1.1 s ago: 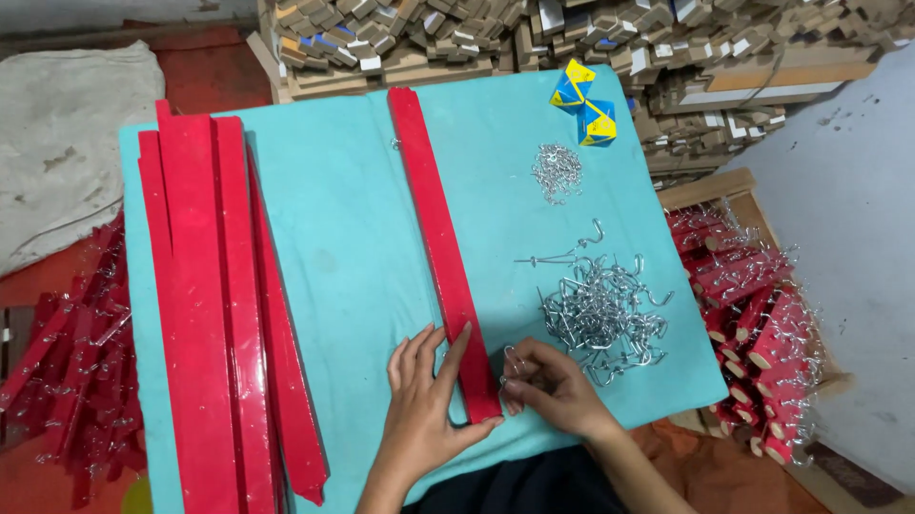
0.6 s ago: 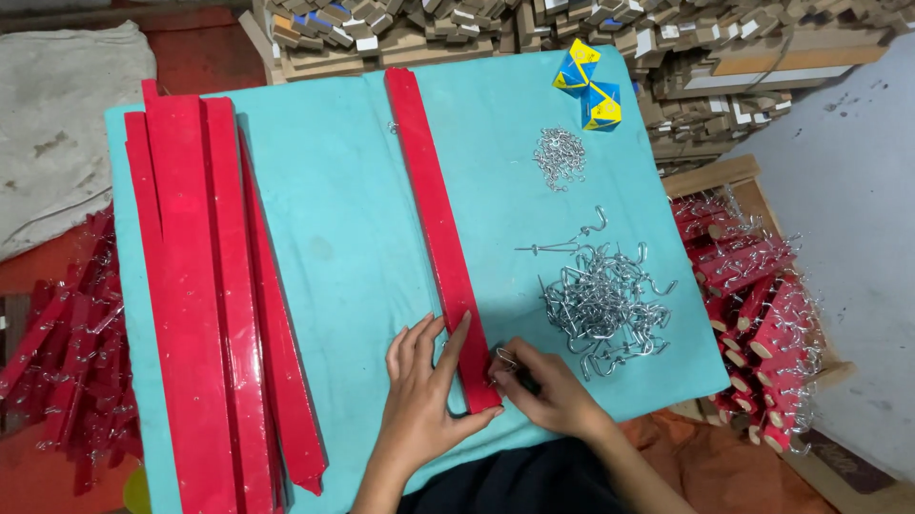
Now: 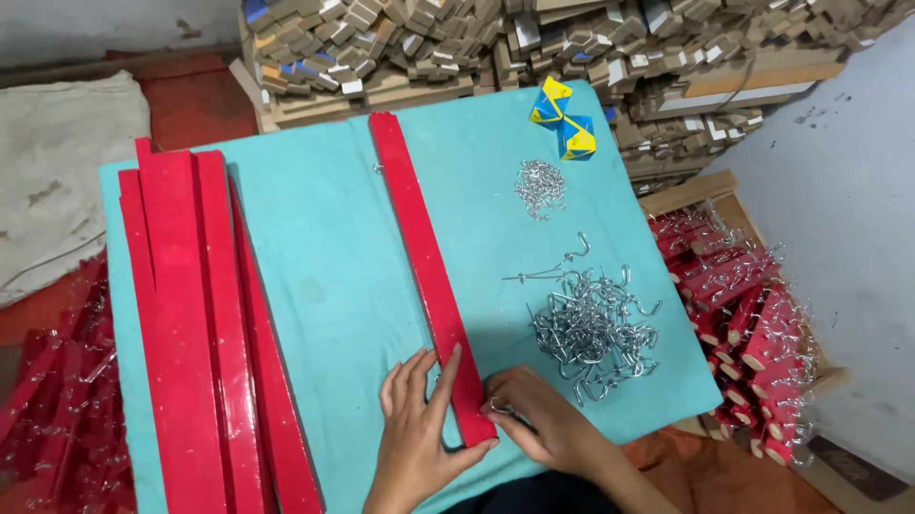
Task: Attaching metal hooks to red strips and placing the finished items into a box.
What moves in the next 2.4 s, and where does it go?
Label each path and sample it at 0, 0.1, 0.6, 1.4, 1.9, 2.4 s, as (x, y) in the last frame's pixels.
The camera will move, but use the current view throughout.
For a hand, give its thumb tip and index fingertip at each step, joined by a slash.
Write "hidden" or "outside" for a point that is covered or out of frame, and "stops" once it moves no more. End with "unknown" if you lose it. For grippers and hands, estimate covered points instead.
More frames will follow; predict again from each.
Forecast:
metal screw hook: (500, 408) (493, 423) (492, 425) stops
metal screw hook: (580, 248) (580, 248) (580, 248) (580, 248) (573, 237) (478, 349)
left hand: (501, 437)/(459, 349) (500, 436)/(457, 350) (495, 435)/(458, 351) (496, 437)/(459, 351) (500, 468)/(441, 338) (490, 463)/(445, 333)
right hand: (494, 417)/(487, 409) (499, 425)/(485, 417) (490, 431)/(486, 423) (591, 251)/(601, 233) (586, 231)/(598, 236) (490, 344)/(476, 312)

